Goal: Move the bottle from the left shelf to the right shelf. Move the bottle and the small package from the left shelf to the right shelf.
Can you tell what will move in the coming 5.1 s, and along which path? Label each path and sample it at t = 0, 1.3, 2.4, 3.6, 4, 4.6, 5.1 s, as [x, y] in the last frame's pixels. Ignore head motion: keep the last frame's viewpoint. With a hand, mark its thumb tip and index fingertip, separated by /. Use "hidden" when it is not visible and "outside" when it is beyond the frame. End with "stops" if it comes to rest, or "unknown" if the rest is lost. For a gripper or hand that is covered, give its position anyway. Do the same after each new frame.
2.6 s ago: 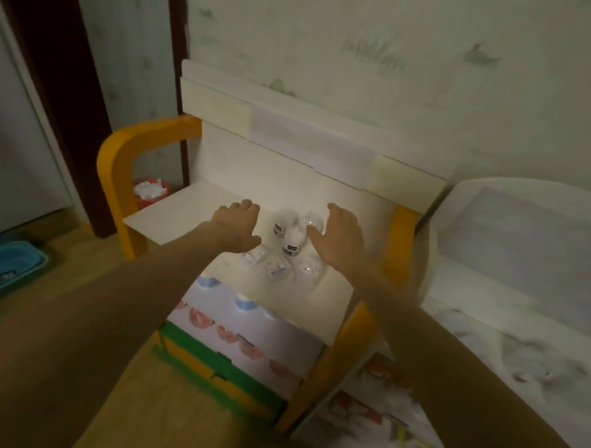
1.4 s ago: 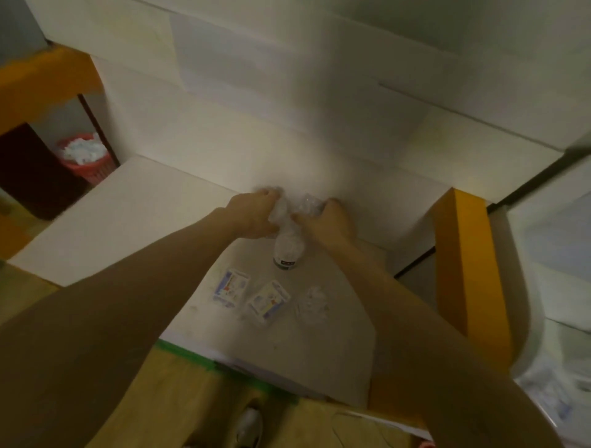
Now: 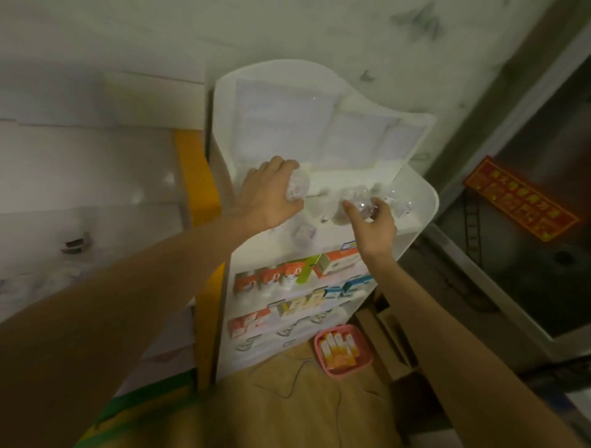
white bottle with black label: [297, 185] [377, 218] [365, 212] stops
clear plastic bottle: [358, 201] [407, 221] [396, 206] stops
white bottle with black label: [74, 238] [74, 238] [74, 238] [74, 238] [74, 238] [65, 230] [90, 168]
small clear labeled package: [17, 286] [17, 286] [17, 286] [17, 286] [17, 286] [1, 257] [24, 195]
left hand: [303, 200]/[297, 166] [383, 218]/[378, 203] [349, 172]/[334, 164] [4, 309]/outside [19, 323]/outside [21, 279]/outside [51, 219]/[15, 179]
right hand: [348, 200]/[372, 199] [405, 215]/[415, 215] [375, 173]/[379, 158] [98, 235]/[100, 194] [76, 240]/[85, 199] [50, 242]/[55, 220] [63, 177]/[84, 138]

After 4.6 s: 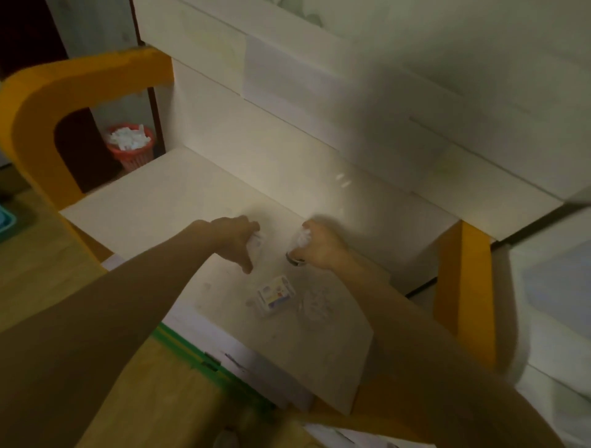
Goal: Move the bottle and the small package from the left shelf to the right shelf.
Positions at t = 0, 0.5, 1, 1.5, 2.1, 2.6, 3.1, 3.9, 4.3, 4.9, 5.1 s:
white bottle with black label: [299, 247] [368, 235] outside outside outside outside outside stops
small clear labeled package: [255, 244] [307, 224] [479, 338] outside outside outside [574, 416] outside outside outside outside
left hand: [253, 272]/[258, 229] [309, 259]/[309, 205] [497, 420]/[497, 307] outside outside outside outside/[588, 403] outside outside outside outside
right hand: [287, 258]/[300, 236] [349, 239]/[389, 206] outside outside outside outside outside outside outside outside outside

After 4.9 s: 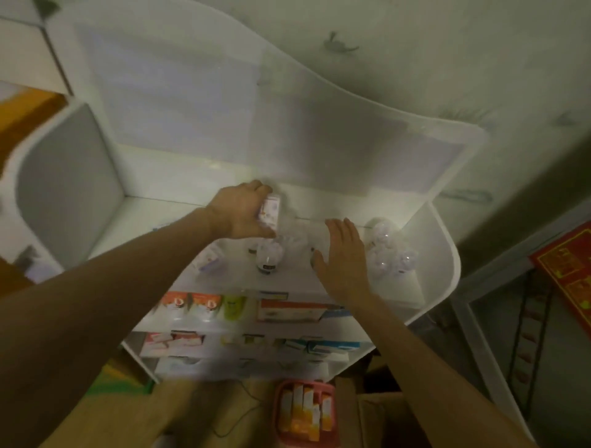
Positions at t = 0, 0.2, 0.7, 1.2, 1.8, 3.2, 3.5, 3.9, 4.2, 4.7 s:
small clear labeled package: [270, 211] [207, 203] [130, 227] hidden hidden [131, 235] stops
left hand: [277, 235]/[270, 191] [220, 227]/[205, 186] [136, 249]/[131, 211] [160, 239]/[154, 204] [125, 215]/[130, 186] outside outside outside outside outside
right hand: [316, 250]/[329, 223] [273, 237]/[277, 210] [178, 256]/[202, 224] [177, 246]/[212, 225] [175, 249]/[211, 224] outside outside outside outside outside

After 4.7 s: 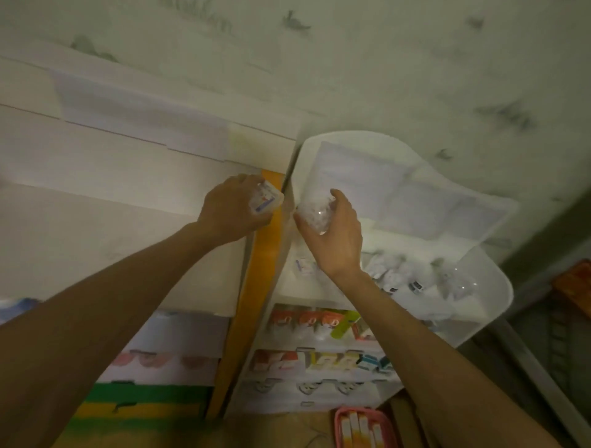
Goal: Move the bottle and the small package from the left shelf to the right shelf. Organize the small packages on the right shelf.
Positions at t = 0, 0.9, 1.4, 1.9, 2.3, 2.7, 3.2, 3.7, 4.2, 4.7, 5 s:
small clear labeled package: [265, 199] [396, 309] [383, 289] [388, 265] [421, 273] [441, 268] [448, 259] [410, 242] [324, 236] [314, 242] [313, 243]
clear plastic bottle: [316, 214] [445, 321] [422, 306] [440, 292] [458, 303] [474, 305] [470, 294] [472, 299] stops
left hand: [277, 215]/[262, 183] [399, 324]/[399, 292] [389, 299]/[381, 277] [394, 274]/[386, 257] [426, 282]/[419, 266] [449, 275]/[438, 258] [456, 265]/[443, 249] [415, 251]/[405, 230] [325, 243]/[315, 231] [315, 252]/[308, 250] [316, 258]/[304, 244]
right hand: [296, 214]/[334, 189] [440, 328]/[466, 308] [418, 312]/[435, 293] [432, 292]/[451, 281] [449, 298]/[468, 290] [470, 304]/[484, 297] [472, 294]/[480, 281] [434, 269]/[435, 253] [376, 266]/[371, 248] [347, 280]/[343, 264] [345, 287]/[344, 265]

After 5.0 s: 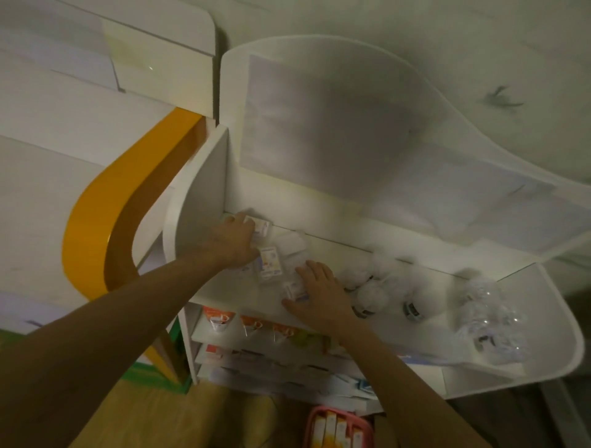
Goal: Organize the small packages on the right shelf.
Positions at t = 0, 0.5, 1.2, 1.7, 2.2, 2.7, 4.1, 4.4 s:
small clear labeled package: [246, 268] [244, 255] [245, 257] [252, 255] [232, 260] [211, 265] [242, 249] [242, 249]
small clear labeled package: [269, 262] [269, 262] [275, 272] [271, 278] [257, 285] stops
small clear labeled package: [295, 288] [278, 286] hidden hidden hidden [303, 299] [302, 267] [297, 267]
left hand: [259, 248]/[251, 226] [246, 264]/[244, 237] [252, 270]/[233, 240] [250, 288]/[254, 247] [238, 296]/[237, 265] [245, 308]/[245, 269] [257, 291]/[247, 253] [257, 292]/[244, 255]
right hand: [285, 298]/[299, 264] [264, 290]/[285, 259] [277, 294]/[290, 267] [283, 303]/[284, 279] [265, 302]/[269, 278] [297, 315]/[310, 283] [296, 280]/[311, 257] [303, 276]/[309, 262]

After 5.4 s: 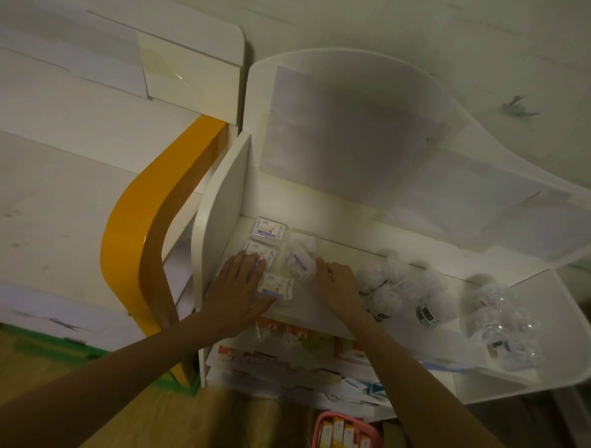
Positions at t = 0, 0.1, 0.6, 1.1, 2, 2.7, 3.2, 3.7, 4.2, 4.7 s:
small clear labeled package: [301, 261] [300, 262] [303, 261] [308, 275] [297, 261] [282, 264] stops
small clear labeled package: [303, 242] [303, 242] [303, 242] [303, 242] [303, 242] [301, 240] [302, 237] [303, 238] [314, 236] [305, 241]
left hand: [274, 295]/[261, 260] [275, 294]/[261, 259] [276, 295]/[262, 259] [276, 295]/[261, 261] [276, 295]/[259, 260] [285, 274]/[272, 240] [283, 261]/[269, 231] [281, 260]/[262, 230] stops
right hand: [320, 259]/[320, 282] [326, 257]/[321, 271] [301, 267]/[307, 255] [318, 275]/[328, 275] [300, 290]/[311, 262] [305, 254]/[309, 233] [315, 232]/[310, 238] [306, 237]/[310, 236] [312, 240]/[334, 232] [311, 241]/[318, 256]

